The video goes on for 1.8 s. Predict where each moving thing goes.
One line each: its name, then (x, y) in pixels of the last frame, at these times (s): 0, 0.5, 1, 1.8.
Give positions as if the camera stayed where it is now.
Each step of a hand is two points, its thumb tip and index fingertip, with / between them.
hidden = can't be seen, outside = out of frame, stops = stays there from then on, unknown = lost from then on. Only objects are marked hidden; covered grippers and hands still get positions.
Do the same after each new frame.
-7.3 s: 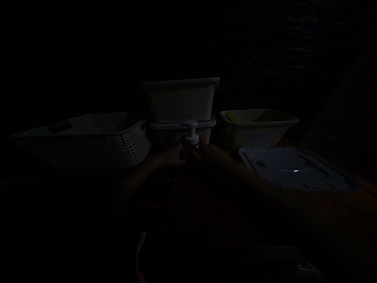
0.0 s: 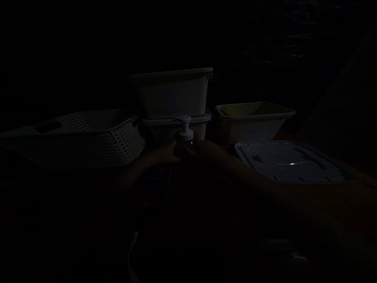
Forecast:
right hand: (187, 155)/(189, 145) (187, 154)/(189, 145) (184, 148)/(191, 138) (185, 149)/(192, 138)

